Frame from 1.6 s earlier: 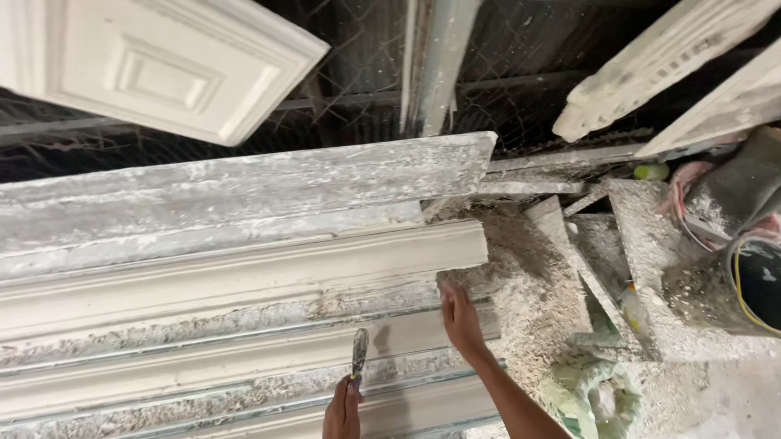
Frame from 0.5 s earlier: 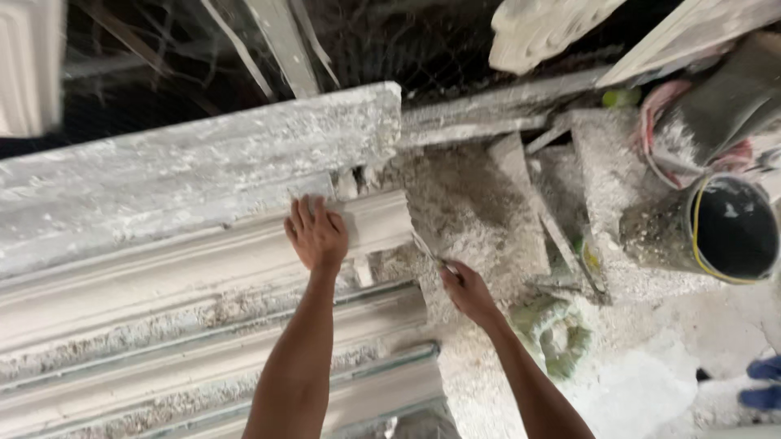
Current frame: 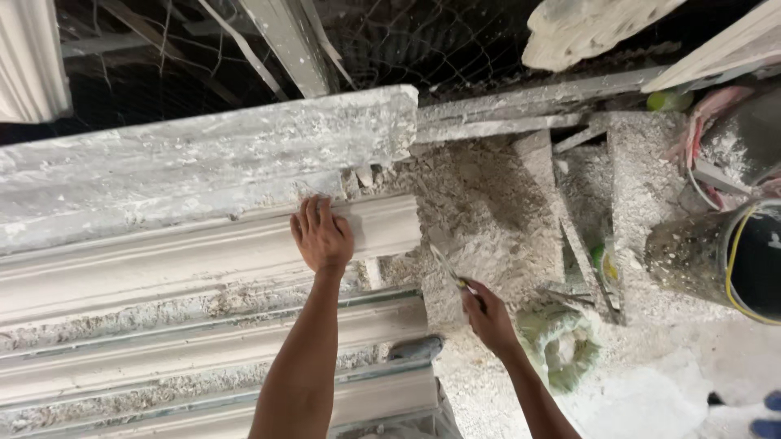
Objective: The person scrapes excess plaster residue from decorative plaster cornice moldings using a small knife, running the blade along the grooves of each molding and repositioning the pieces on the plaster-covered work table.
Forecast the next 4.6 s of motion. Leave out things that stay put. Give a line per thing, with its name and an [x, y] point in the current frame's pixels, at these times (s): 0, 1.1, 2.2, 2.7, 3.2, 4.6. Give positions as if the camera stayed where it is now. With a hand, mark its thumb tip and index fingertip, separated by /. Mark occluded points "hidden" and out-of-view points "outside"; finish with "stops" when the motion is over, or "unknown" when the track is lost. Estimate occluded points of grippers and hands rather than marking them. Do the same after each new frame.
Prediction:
small metal scraper knife: [451, 273] [456, 271] [457, 236] [464, 214] [426, 234] [323, 341]
left hand: [335, 215]/[328, 198] [336, 217]/[328, 200] [337, 219]/[330, 201] [339, 221]/[329, 202] [338, 220]/[329, 202] [334, 369]/[352, 363]
right hand: [461, 292]/[457, 279] [462, 288]/[460, 274] [461, 251]/[459, 242] [480, 233]/[475, 225] [444, 241]/[437, 256] [312, 368]/[316, 371]

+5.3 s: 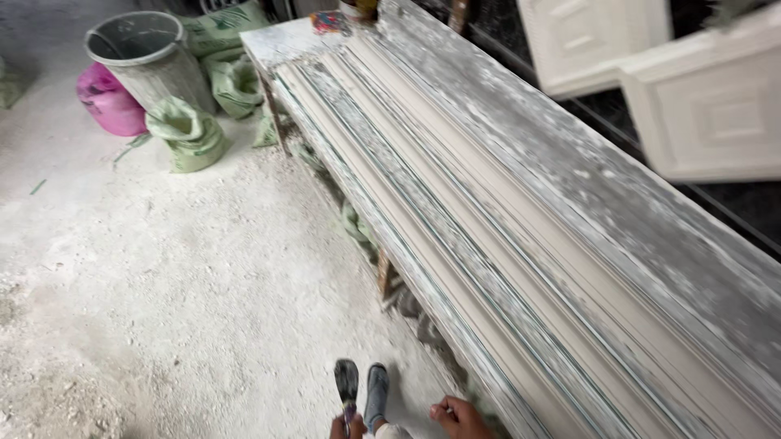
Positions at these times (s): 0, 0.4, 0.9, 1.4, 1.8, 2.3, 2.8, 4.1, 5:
small metal scraper knife: [347, 388] [327, 278] [352, 159] [374, 98] [366, 91] [356, 79] [364, 109] [363, 90] [384, 117]
left hand: [356, 390]/[355, 396] [334, 297]/[326, 286] [355, 163]/[350, 152] [384, 102]/[370, 103] [370, 93]/[358, 92] [364, 86]/[355, 83] [357, 113]/[360, 117] [348, 86]/[358, 92] [368, 111]/[375, 118]
right hand: [428, 399]/[432, 415] [389, 270]/[384, 271] [444, 166]/[463, 162] [448, 175]/[479, 179] [447, 177]/[479, 182] [445, 169]/[477, 174] [444, 159]/[473, 164] [408, 184]/[439, 209] [405, 174]/[436, 200]

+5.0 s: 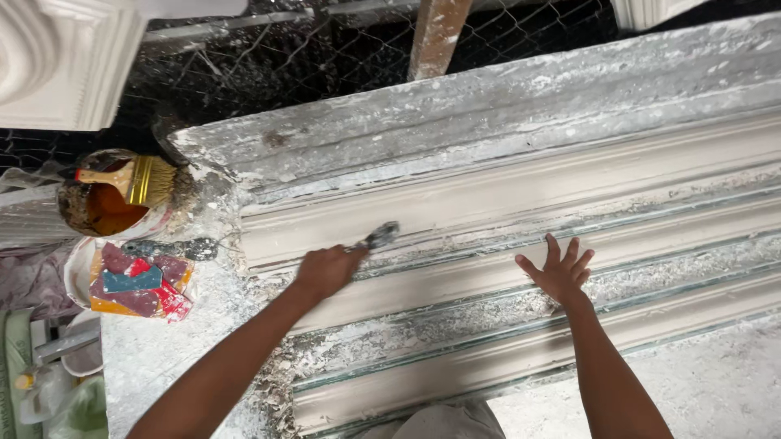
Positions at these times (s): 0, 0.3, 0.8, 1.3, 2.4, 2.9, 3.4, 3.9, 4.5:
small metal scraper knife: [376, 239] [477, 220] [474, 219] [465, 219] [676, 173] [663, 175] [657, 175] [681, 172] [723, 169]
left hand: [358, 261]/[365, 252] [459, 239]/[471, 233] [460, 240]/[464, 234] [454, 245]/[460, 228] [659, 194]/[663, 185] [663, 199]/[643, 190] [650, 192]/[650, 180] [677, 191]/[675, 181] [724, 185]/[716, 179]
right hand: [511, 257]/[548, 229] [512, 259]/[550, 231] [502, 262]/[536, 234] [629, 247]/[651, 219] [696, 231]/[700, 216] [753, 219]/outside [758, 217]/outside outside outside

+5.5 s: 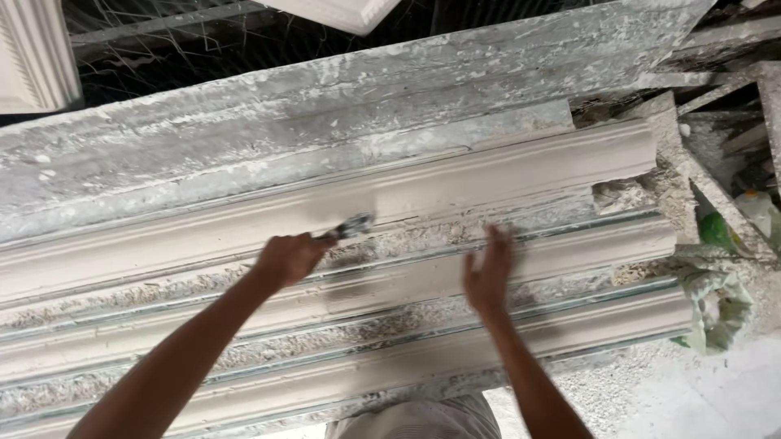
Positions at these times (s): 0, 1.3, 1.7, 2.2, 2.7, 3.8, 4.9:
small metal scraper knife: [347, 229] [406, 220] [436, 214] [471, 213] [470, 211] [552, 191] [623, 189]
left hand: [326, 251]/[340, 238] [399, 240]/[406, 231] [418, 238]/[427, 229] [440, 237]/[447, 228] [456, 234]/[467, 224] [527, 215]/[533, 211] [612, 215]/[612, 206]
right hand: [469, 249]/[490, 224] [567, 209]/[587, 185] [572, 208]/[589, 188] [632, 205]/[652, 188] [629, 205]/[651, 185] [613, 205]/[632, 190] [629, 212]/[642, 193]

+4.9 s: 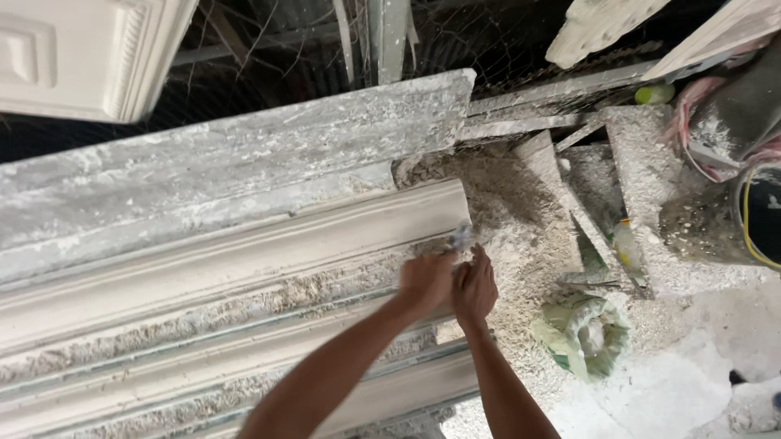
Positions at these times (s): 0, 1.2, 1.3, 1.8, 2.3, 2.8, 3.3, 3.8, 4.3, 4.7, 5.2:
small metal scraper knife: [458, 241] outside outside outside outside outside outside outside outside outside outside
left hand: [448, 268]/[451, 258] outside outside outside outside outside outside outside outside outside outside
right hand: [469, 262]/[479, 243] [206, 389]/[212, 376] outside/[154, 430] outside outside outside outside outside outside outside outside

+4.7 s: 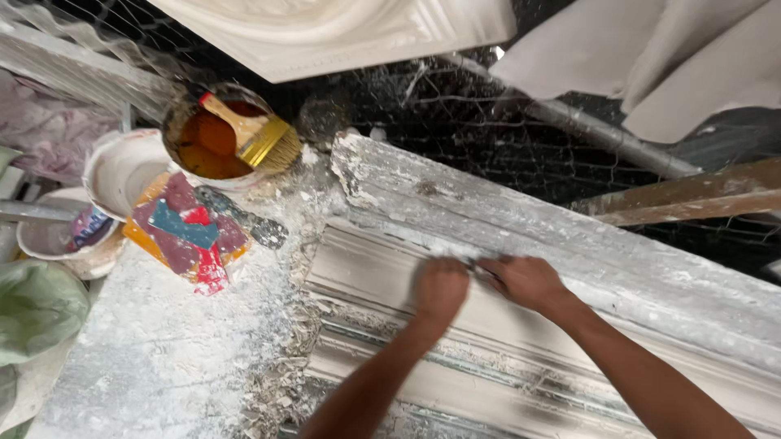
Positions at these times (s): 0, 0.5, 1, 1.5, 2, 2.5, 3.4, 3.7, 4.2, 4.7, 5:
small metal scraper knife: [476, 267] [443, 262] [353, 233] [409, 255] [401, 244] [412, 249] [484, 275] [439, 259] [478, 273] [529, 292] [528, 293]
left hand: [452, 274]/[448, 273] [420, 267]/[414, 262] [350, 257]/[330, 236] [378, 255]/[393, 240] [381, 232]/[396, 230] [400, 246]/[398, 241] [461, 259]/[476, 252] [422, 254]/[440, 249] [459, 264]/[459, 257] [509, 280]/[511, 272] [509, 286]/[512, 279]
right hand: [487, 280]/[477, 260] [447, 270]/[441, 252] [364, 266]/[373, 249] [575, 385]/[589, 372] [585, 406]/[600, 388] [582, 405]/[598, 387] stops

